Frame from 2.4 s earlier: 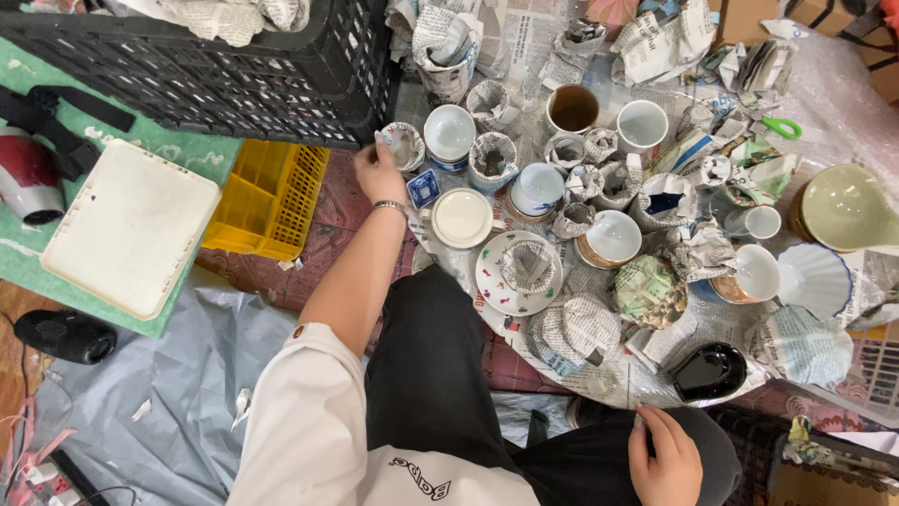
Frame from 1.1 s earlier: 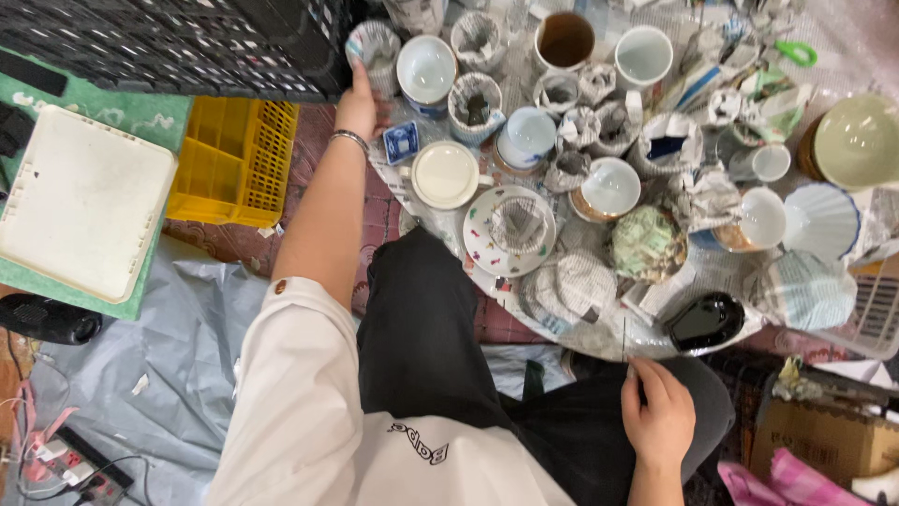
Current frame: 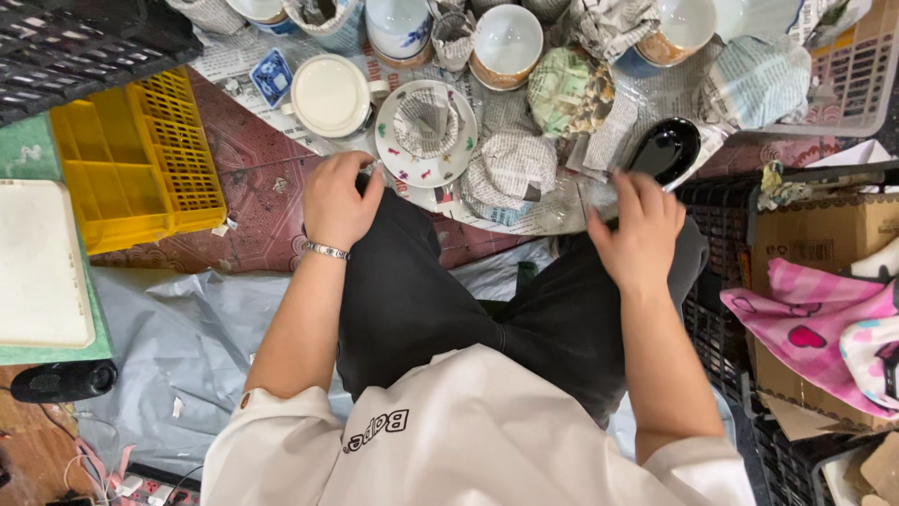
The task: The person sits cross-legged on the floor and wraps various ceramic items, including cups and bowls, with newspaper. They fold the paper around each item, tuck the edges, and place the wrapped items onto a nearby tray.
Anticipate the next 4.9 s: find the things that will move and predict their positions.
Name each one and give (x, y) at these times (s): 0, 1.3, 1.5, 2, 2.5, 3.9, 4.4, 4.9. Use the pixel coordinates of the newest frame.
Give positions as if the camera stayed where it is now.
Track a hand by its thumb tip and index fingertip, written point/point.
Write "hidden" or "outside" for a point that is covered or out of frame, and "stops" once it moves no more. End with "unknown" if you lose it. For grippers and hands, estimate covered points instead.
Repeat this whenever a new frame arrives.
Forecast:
newspaper sheet: (607, 138) (527, 283) (535, 281) (495, 307) (397, 310) (474, 269) (475, 268) (491, 257)
left hand: (378, 169)/(369, 163) (519, 321)/(486, 264) (483, 297)/(483, 282) (424, 280)/(410, 290) (425, 256)/(419, 285) (402, 302)/(386, 276) (379, 291)/(357, 263) (412, 304)/(428, 278)
right hand: (592, 211)/(615, 172) (568, 317)/(578, 318) (610, 295)/(597, 291) (590, 277)/(588, 275) (465, 408)/(484, 306) (549, 273)/(541, 262) (588, 265)/(579, 265) (608, 263)/(597, 255)

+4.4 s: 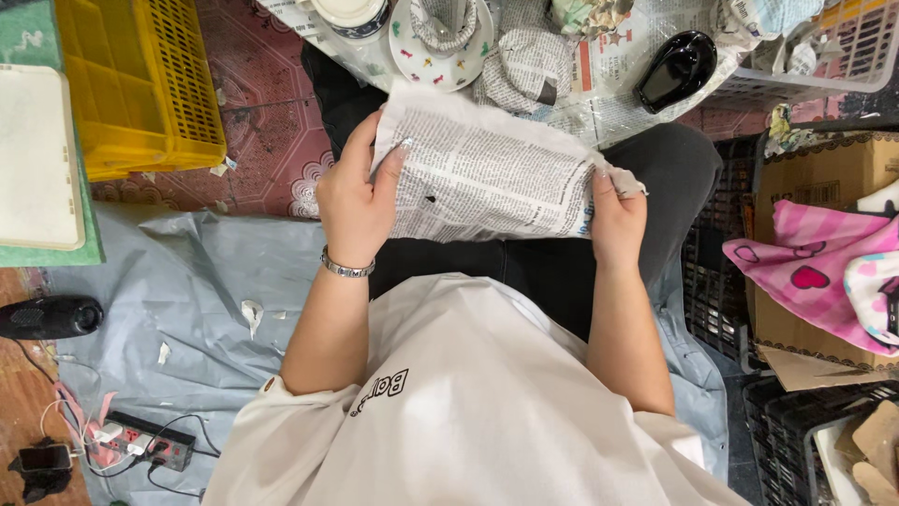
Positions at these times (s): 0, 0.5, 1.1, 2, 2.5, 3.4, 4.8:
newspaper sheet: (489, 171) (504, 170) (505, 181) (512, 180) (507, 189) (434, 169) (375, 122)
left hand: (400, 148)/(381, 112) (427, 191)/(443, 172) (430, 189)/(444, 159) (433, 214)/(450, 147) (427, 202)/(456, 165) (325, 193)/(337, 118) (435, 185)/(415, 140)
right hand: (600, 173)/(591, 175) (621, 168)/(610, 163) (621, 168)/(613, 159) (618, 169)/(606, 172) (614, 170)/(603, 170) (560, 161)/(554, 167) outside

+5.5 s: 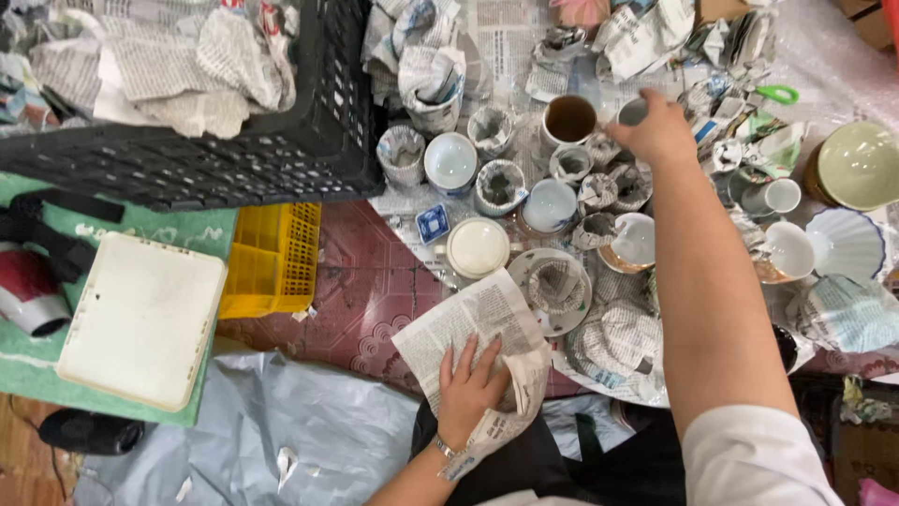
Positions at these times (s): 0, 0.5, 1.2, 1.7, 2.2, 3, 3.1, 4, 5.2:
newspaper sheet: (473, 351) (468, 353) (460, 363) (471, 424) (455, 445) (465, 441) (471, 449) (470, 430) (466, 452)
white cup with black lettering: (639, 115) (657, 105) (477, 411) (492, 457) (489, 492) (493, 482) (492, 469) (479, 467) (477, 464)
left hand: (504, 386)/(498, 376) (511, 395)/(503, 364) (505, 468)/(514, 447) outside outside (482, 503)/(488, 472) (481, 485)/(488, 461) outside/(485, 457) (494, 499)/(469, 432)
right hand: (608, 128)/(650, 88) (634, 114)/(686, 77) (511, 422)/(499, 371) (521, 476)/(506, 424) outside/(508, 450) outside/(518, 451) outside/(514, 449) (513, 456)/(502, 426) outside/(486, 451)

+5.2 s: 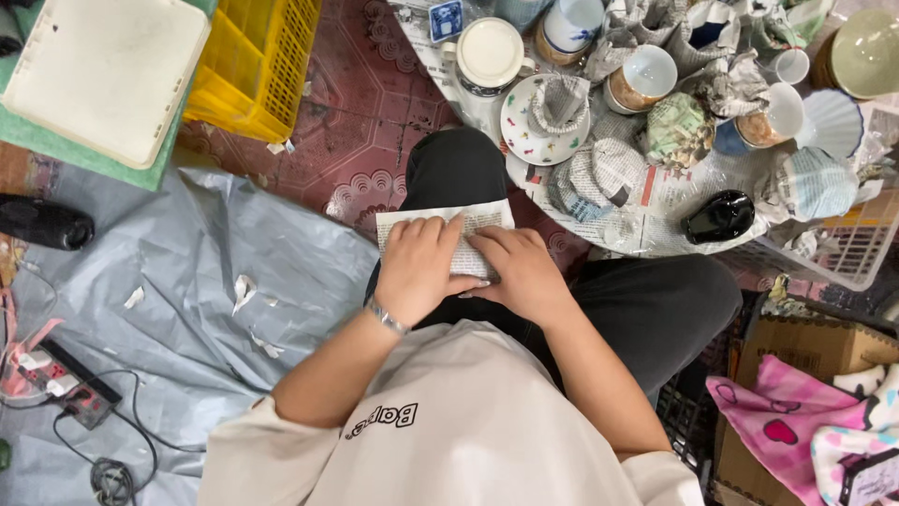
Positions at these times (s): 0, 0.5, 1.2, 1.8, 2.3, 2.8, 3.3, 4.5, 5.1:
newspaper sheet: (452, 239) (480, 249) (454, 219) (513, 315) (550, 344) (548, 357) (543, 316) (585, 283) (573, 293)
white cup with black lettering: (461, 253) (480, 249) (466, 227) (519, 309) (540, 340) (537, 352) (530, 317) (585, 283) (573, 293)
left hand: (473, 281)/(458, 220) (476, 253)/(470, 227) (443, 273)/(404, 230) (537, 316)/(540, 258) (526, 382)/(559, 303) (526, 390)/(561, 337) (528, 353)/(544, 275) (584, 310)/(588, 247) (575, 314)/(580, 258)
right hand: (473, 297)/(472, 239) (482, 288)/(491, 222) (465, 265)/(495, 204) (529, 364)/(567, 268) (587, 354)/(577, 275) (564, 349)/(548, 317) (559, 381)/(560, 295) (590, 290)/(606, 262) (587, 298)/(595, 254)

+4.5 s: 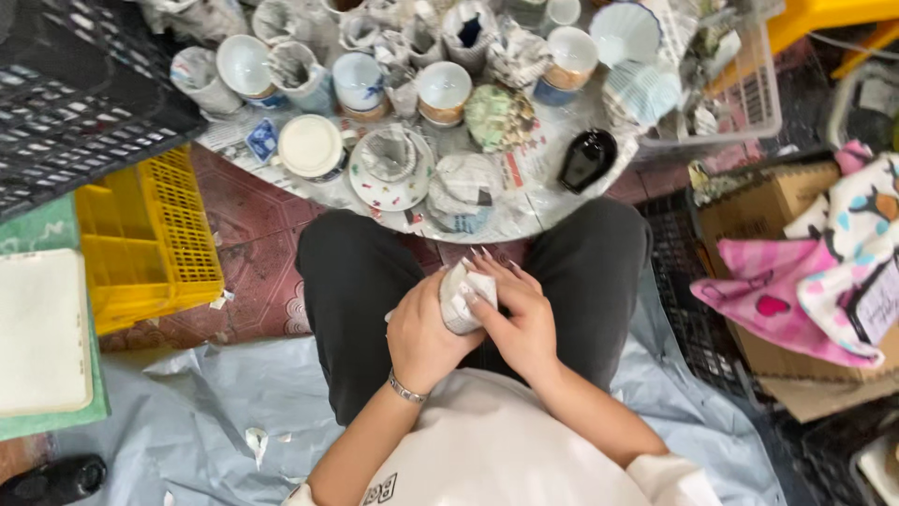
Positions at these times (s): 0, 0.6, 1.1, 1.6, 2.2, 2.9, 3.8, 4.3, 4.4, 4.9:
newspaper sheet: (465, 297) (462, 311) (476, 336) (469, 337) (451, 281) (480, 272) (360, 351) (367, 348) (363, 347) (362, 339)
white cup with black lettering: (465, 297) (462, 311) (476, 336) (469, 337) (465, 284) (498, 274) (359, 347) (369, 348) (365, 346) (366, 337)
left hand: (484, 318)/(445, 267) (481, 324)/(449, 278) (494, 360)/(469, 305) (475, 366)/(467, 309) (482, 299)/(497, 253) (534, 300)/(565, 281) (347, 345)/(325, 317) (399, 346)/(344, 321) stops
right hand: (471, 301)/(472, 269) (473, 309)/(459, 269) (488, 326)/(456, 295) (487, 332)/(458, 308) (519, 283)/(515, 236) (565, 268)/(544, 248) (382, 309)/(364, 292) (386, 369)/(369, 348) (379, 363)/(368, 344) (385, 375)/(368, 354)

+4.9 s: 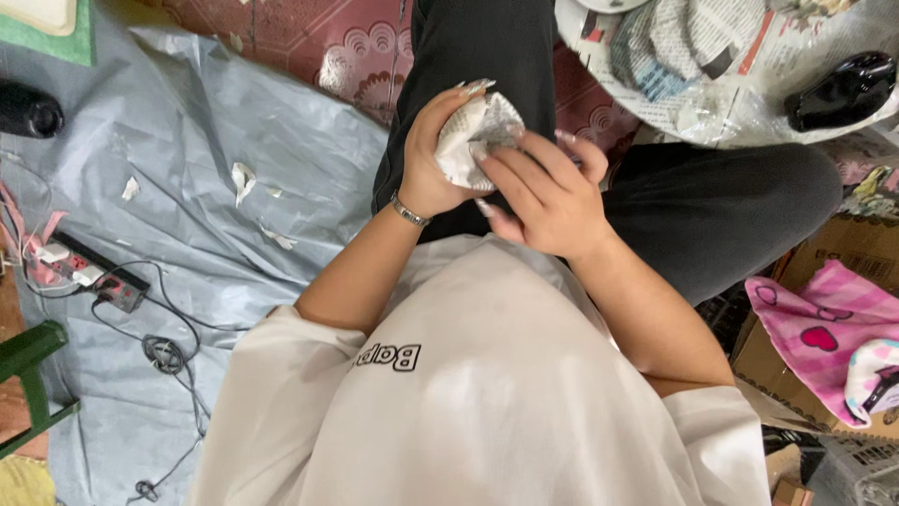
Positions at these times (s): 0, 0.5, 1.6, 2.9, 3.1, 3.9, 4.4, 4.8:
newspaper sheet: (478, 141) (476, 150) (496, 145) (491, 140) (496, 139) (519, 147) (528, 177) (640, 174)
white cup with black lettering: (475, 141) (476, 150) (493, 145) (491, 140) (496, 139) (519, 147) (528, 177) (640, 174)
left hand: (502, 175)/(463, 101) (500, 155)/(473, 102) (504, 159)/(483, 103) (496, 150)/(493, 105) (499, 155)/(489, 104) (490, 190)/(430, 94) (494, 122)/(573, 106) (606, 129)/(640, 114)
right hand: (489, 197)/(488, 163) (473, 202)/(484, 176) (486, 167)/(492, 156) (452, 179)/(481, 160) (455, 179)/(477, 150) (528, 141)/(543, 110) (549, 263)/(633, 171) (607, 221)/(690, 136)

